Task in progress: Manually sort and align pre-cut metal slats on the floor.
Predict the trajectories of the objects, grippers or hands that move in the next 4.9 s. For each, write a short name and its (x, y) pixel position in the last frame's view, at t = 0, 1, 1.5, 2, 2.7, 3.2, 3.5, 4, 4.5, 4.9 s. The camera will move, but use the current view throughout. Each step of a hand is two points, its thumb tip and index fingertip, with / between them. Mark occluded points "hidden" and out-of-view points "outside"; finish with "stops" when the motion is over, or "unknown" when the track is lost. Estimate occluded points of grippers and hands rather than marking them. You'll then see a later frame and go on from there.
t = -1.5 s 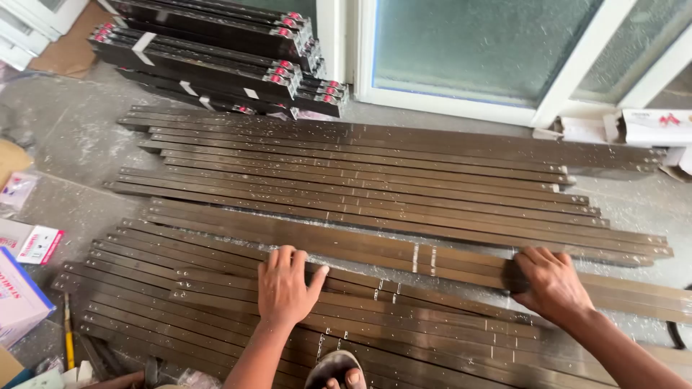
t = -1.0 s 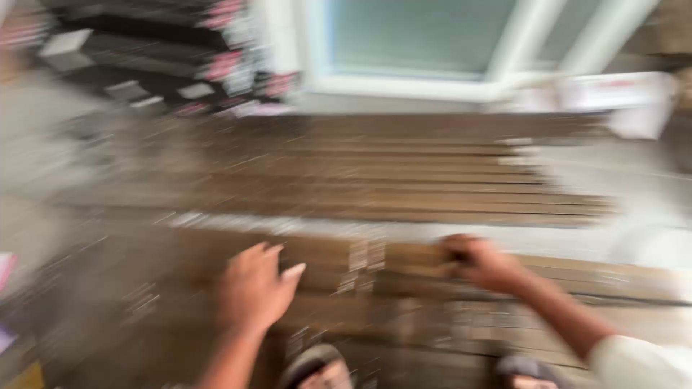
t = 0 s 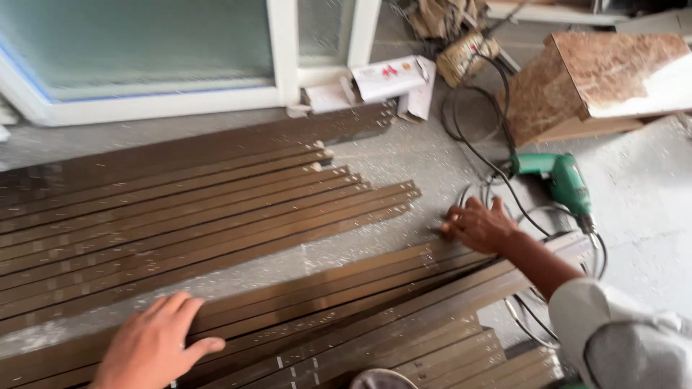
bundle of brown metal slats: (189, 335) (176, 334) (177, 338) (165, 341) stops
bundle of brown metal slats: (303, 370) (303, 370) (303, 370) (303, 370) (314, 367) (326, 350) (331, 340) stops
black power cable: (517, 203) (631, 171) hidden hidden (524, 197) stops
left hand: (223, 345)/(195, 299) (178, 357)/(167, 312) (146, 342)/(125, 325) (137, 370)/(99, 324) outside outside outside outside outside outside
right hand: (446, 225)/(447, 223) (630, 196)/(619, 191) (403, 292)/(397, 247) (399, 318)/(389, 251) (444, 326)/(411, 289) (374, 363)/(370, 292) (379, 364)/(379, 292) (379, 362)/(384, 291) stops

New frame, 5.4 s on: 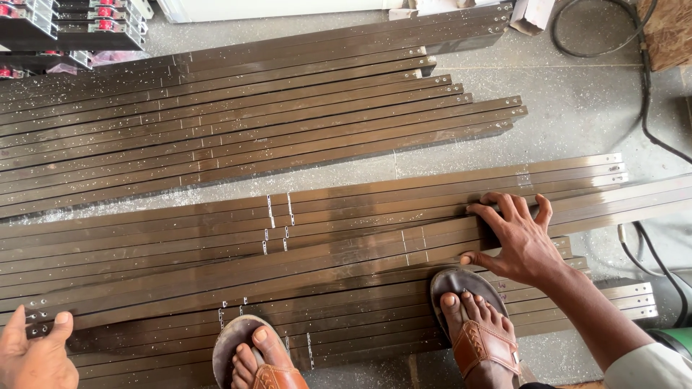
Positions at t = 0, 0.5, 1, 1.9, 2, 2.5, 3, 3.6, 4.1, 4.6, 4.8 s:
bundle of brown metal slats: (415, 246) (414, 246) (415, 245) (413, 242) (409, 237) (410, 233) (424, 214) (425, 218) (421, 210) (427, 214) (419, 213)
green circular saw: (675, 341) (675, 341) (675, 341) (675, 341) (675, 341) (675, 341) (675, 341) (675, 341) (675, 341) (675, 341) outside
left hand: (65, 320)/(31, 307) (61, 320)/(36, 312) (68, 317)/(29, 309) (61, 266)/(38, 257) (183, 243)/(153, 197) (393, 274)/(361, 217) (413, 258)/(366, 218) (417, 257)/(372, 216) (409, 255)/(363, 217) (423, 253)/(382, 204) (415, 253)/(371, 210)
right hand: (460, 265)/(472, 208) (462, 260)/(472, 208) (461, 264)/(472, 208) (462, 266)/(472, 207) (461, 264)/(472, 205) (468, 262)/(485, 205) (481, 236)/(507, 186) (486, 236)/(513, 183) (480, 234)/(512, 180) (508, 260)/(547, 212) (457, 323)/(459, 294)

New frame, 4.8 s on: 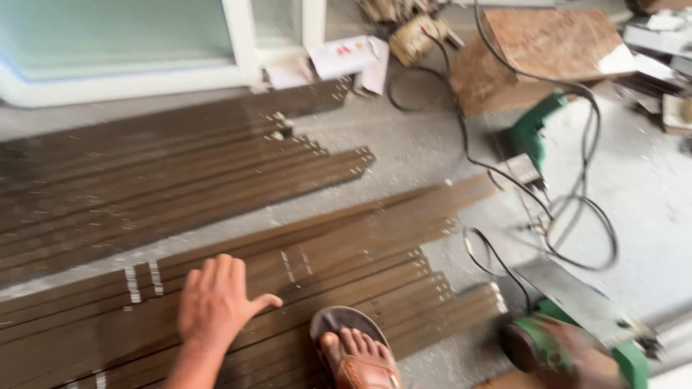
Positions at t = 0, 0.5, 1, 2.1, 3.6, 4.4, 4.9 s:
green circular saw: (573, 340) (561, 291) (575, 272) (415, 263) (406, 256) (407, 251) (401, 247)
right hand: (352, 365)/(350, 335) (349, 347)/(350, 320) (347, 340)/(356, 314) (422, 290)/(423, 281) (419, 289)/(416, 263) (419, 294)/(416, 283) (415, 298)/(415, 285)

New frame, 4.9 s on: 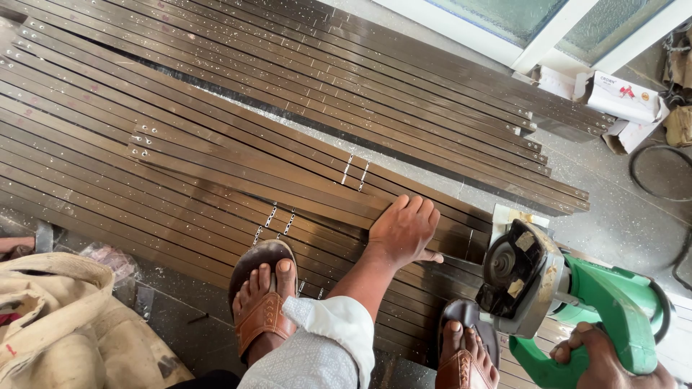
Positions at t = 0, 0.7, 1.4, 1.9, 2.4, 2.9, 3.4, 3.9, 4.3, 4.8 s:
bundle of brown metal slats: (476, 245) (474, 242) (474, 245) (462, 241) (458, 241) (457, 241) (458, 242) (458, 242) (457, 240) (471, 253)
green circular saw: (562, 297) (566, 280) (569, 294) (554, 297) (550, 295) (549, 291) (548, 283) (546, 273) (549, 259) outside
right hand: (572, 352)/(581, 342) (589, 308)/(597, 293) (595, 329)/(608, 305) (569, 333)/(572, 323) (565, 334)/(566, 328) (566, 330)/(571, 317) (568, 328)/(573, 297) (566, 305)/(573, 294) (571, 286)/(571, 282) outside

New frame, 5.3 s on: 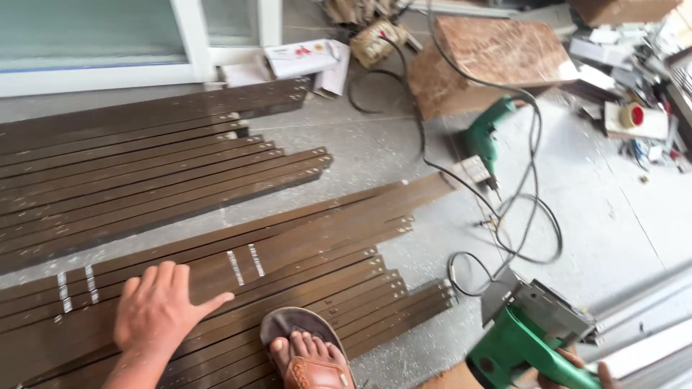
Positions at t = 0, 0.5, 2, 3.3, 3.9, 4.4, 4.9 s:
bundle of brown metal slats: (245, 264) (246, 252) (34, 329) (163, 316) (195, 299) (91, 356) (29, 371)
green circular saw: (530, 340) (527, 322) hidden hidden hidden hidden hidden
left hand: (229, 305)/(182, 282) (231, 292)/(179, 273) (229, 292)/(183, 266) (217, 291)/(180, 266) (217, 311)/(165, 278) (168, 352)/(106, 323) (173, 350)/(112, 320)
right hand: (287, 360)/(290, 337) (303, 371)/(293, 342) (291, 213)/(285, 216) unknown

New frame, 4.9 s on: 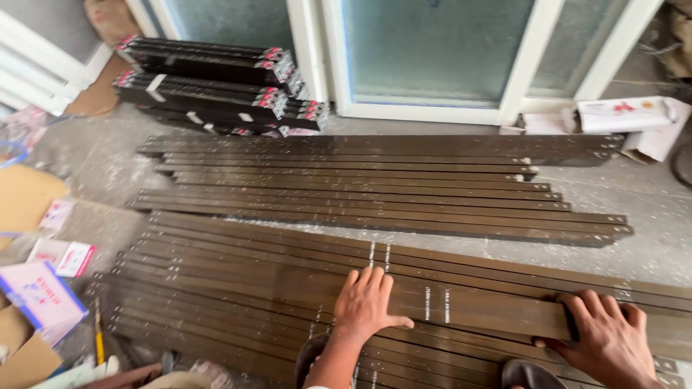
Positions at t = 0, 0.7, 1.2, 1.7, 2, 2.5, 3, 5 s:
bundle of brown metal slats: (437, 305) (423, 307) (292, 222) (292, 222) (292, 222) (292, 222) (292, 222) (369, 188)
bundle of brown metal slats: (357, 216) (357, 216) (357, 216) (325, 206) (341, 212) (409, 227) (405, 224) (488, 170)
left hand: (411, 330)/(379, 283) (382, 336)/(373, 278) (327, 296)/(310, 243) (352, 294)/(348, 278) (359, 312)/(350, 278) (364, 326)/(347, 275) (390, 329)/(373, 287) (362, 249)/(361, 218)
right hand: (539, 344)/(565, 298) (535, 347)/(560, 298) (512, 313)/(496, 274) (358, 228)/(353, 203) (370, 230)/(371, 205) (463, 245)/(460, 220) (424, 248)/(425, 220) (580, 228)/(584, 177)

